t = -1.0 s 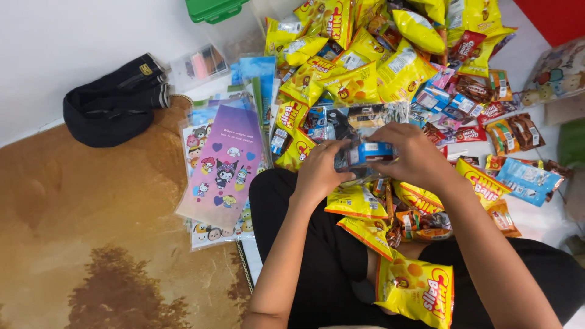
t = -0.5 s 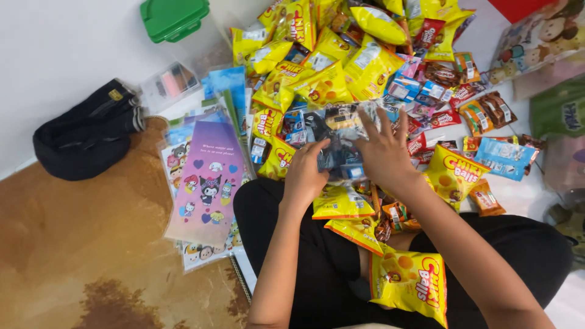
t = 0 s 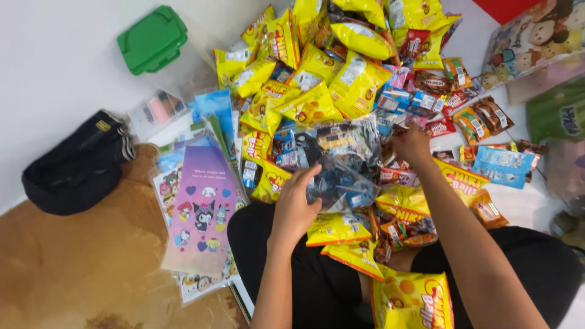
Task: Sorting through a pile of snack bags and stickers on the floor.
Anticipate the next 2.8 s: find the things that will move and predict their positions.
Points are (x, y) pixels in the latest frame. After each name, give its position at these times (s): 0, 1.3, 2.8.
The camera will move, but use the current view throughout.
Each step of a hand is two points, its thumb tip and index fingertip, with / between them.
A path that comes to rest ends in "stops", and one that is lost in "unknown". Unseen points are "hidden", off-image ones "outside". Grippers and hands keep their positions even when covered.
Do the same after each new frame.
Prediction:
small dark red snack packet: hidden (384, 170) (329, 182)
right hand: (392, 140)/(407, 125) (357, 164)/(359, 150) (333, 184)/(331, 173)

